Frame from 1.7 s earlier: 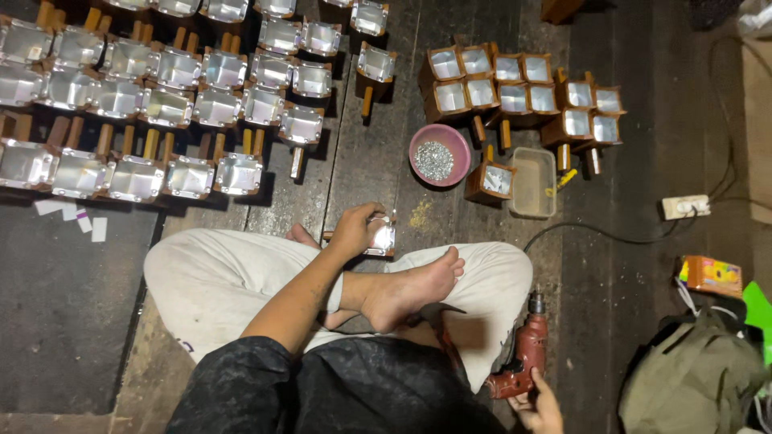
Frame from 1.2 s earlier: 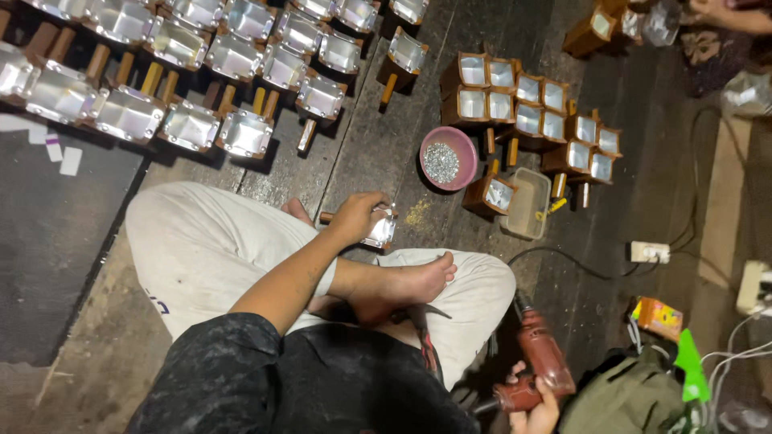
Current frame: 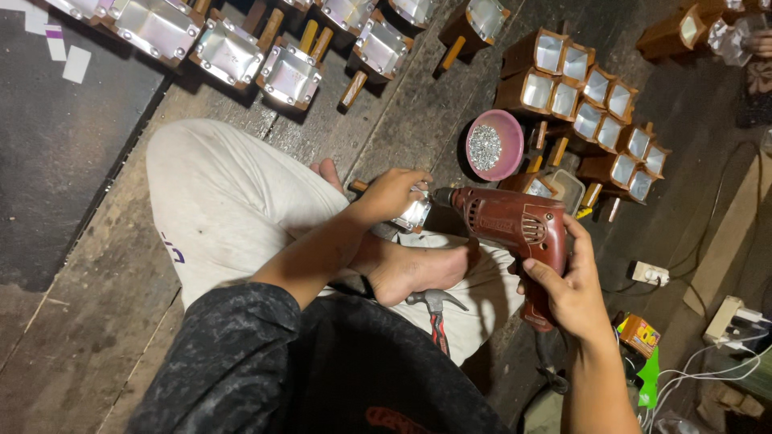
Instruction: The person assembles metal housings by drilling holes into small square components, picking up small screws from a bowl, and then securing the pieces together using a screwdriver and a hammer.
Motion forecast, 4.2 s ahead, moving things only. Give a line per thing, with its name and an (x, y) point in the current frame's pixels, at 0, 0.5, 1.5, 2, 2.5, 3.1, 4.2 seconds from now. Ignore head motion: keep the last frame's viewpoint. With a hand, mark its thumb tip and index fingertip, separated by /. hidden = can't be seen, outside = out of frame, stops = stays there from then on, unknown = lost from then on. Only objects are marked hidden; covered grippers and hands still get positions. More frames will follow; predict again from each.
red electric drill: (516, 227) (514, 225) (511, 222) (506, 218) stops
right hand: (531, 264)/(560, 214) (530, 261)/(559, 214) (533, 259)/(558, 213) (512, 253)/(543, 205) (521, 252)/(549, 206) stops

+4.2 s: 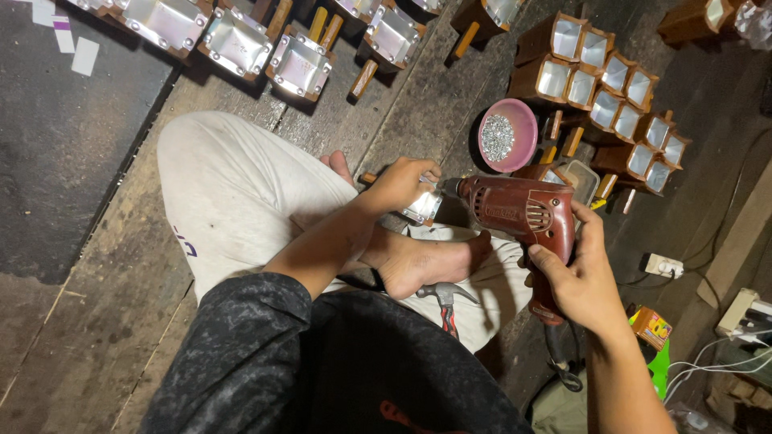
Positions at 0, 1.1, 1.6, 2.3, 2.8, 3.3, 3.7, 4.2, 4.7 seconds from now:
red electric drill: (523, 211) (519, 207) (516, 207) (546, 222) (593, 329) (505, 339) (518, 331) stops
right hand: (538, 247)/(568, 205) (529, 246)/(558, 197) (528, 249)/(555, 205) (550, 257)/(580, 208) (586, 362)/(595, 335) (495, 355)/(482, 345) (568, 251)/(583, 245) (494, 139)/(494, 130) (500, 139)/(496, 133)

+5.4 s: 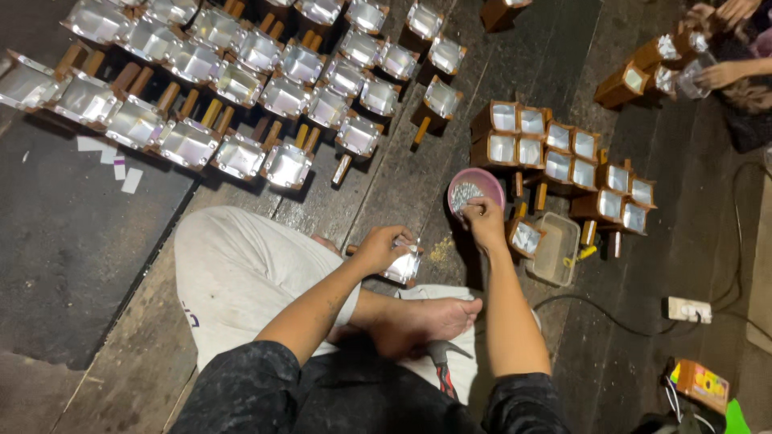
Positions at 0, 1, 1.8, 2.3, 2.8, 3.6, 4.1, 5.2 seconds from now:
claw hammer with red and black handle: (444, 377) (444, 377) (444, 377) (445, 374) (471, 327) (438, 276) (436, 274) (425, 279)
small silver screw: (462, 211) (415, 241) (413, 242) hidden hidden hidden hidden hidden
right hand: (466, 206)/(472, 202) (418, 243)/(417, 242) (413, 243)/(426, 233) (434, 372)/(451, 364) (451, 339)/(484, 313) (428, 289)/(440, 265) (429, 289)/(436, 260) (421, 287)/(432, 270)

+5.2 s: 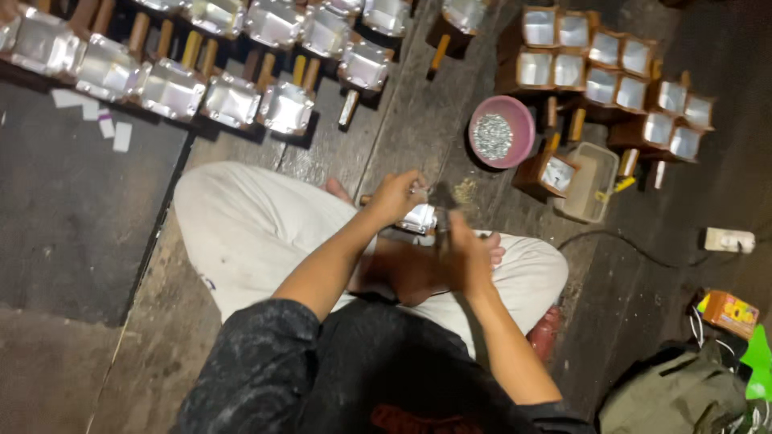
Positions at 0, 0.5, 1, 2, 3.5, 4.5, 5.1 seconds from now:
red electric drill: (544, 334) (544, 334) (534, 341) (512, 209) (486, 188) (480, 185) (477, 184)
claw hammer with red and black handle: (444, 227) (459, 324) (453, 328) stops
right hand: (440, 236)/(451, 218) (446, 342)/(456, 300) (523, 362)/(518, 365) (526, 243)/(557, 180) (504, 220)/(522, 157) (492, 222)/(513, 160) (488, 217)/(509, 156)

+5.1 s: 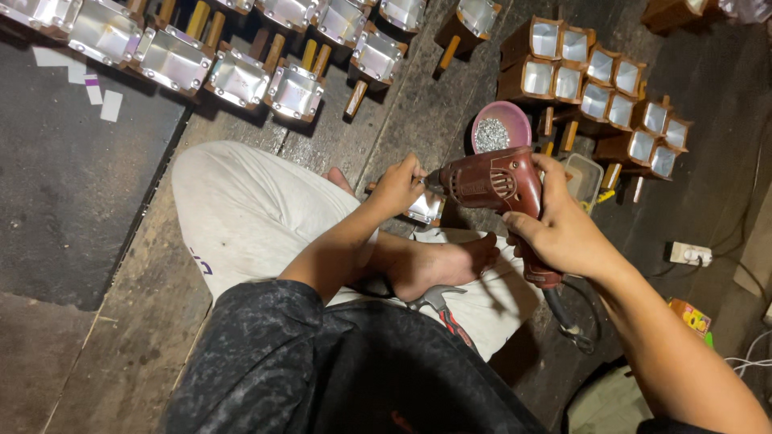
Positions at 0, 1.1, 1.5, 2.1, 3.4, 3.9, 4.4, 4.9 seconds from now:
red electric drill: (495, 183) (560, 212) (582, 320) (517, 340) hidden hidden hidden hidden
small silver screw: hidden hidden hidden hidden hidden (469, 155) (427, 171) (425, 171)
left hand: (421, 187)/(415, 175) (418, 185)/(413, 178) (428, 191)/(412, 180) (419, 180)/(418, 175) (422, 182)/(424, 161) stops
right hand: (504, 217)/(525, 158) (579, 253)/(619, 203) (591, 360)/(581, 333) (517, 365)/(504, 352) (486, 147)/(488, 143) (473, 158)/(471, 149) (428, 172)/(427, 168) (427, 170)/(428, 167)

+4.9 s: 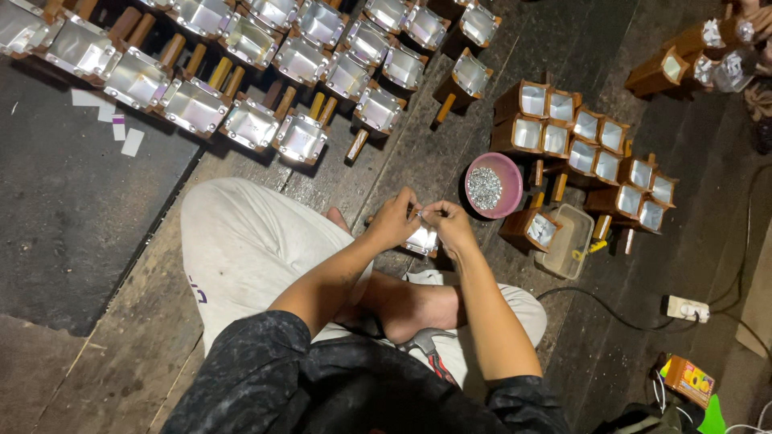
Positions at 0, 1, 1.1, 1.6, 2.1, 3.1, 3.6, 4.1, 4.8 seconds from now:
claw hammer with red and black handle: (435, 363) (474, 330) (477, 291) (456, 249) (460, 250) (482, 245) (449, 231) (447, 242) (447, 242)
square wooden housing with metal lining and handle: (420, 235) (421, 232) (423, 233) (422, 235) (421, 235) (410, 236) (411, 240) (403, 237) (413, 244)
left hand: (418, 220)/(413, 205) (412, 219)/(413, 207) (416, 220)/(412, 208) (417, 220)/(412, 208) (417, 219)/(412, 208) (416, 222)/(427, 213) (410, 230)/(421, 210) (397, 223)/(402, 211) (424, 233)/(424, 224)
right hand: (422, 212)/(423, 209) (467, 341)/(479, 325) (459, 302)/(479, 278) (440, 256)/(460, 250) (445, 255)/(465, 244) (478, 249)/(495, 231) (437, 238)/(446, 215) (474, 254)/(489, 233) (538, 233)/(541, 228)

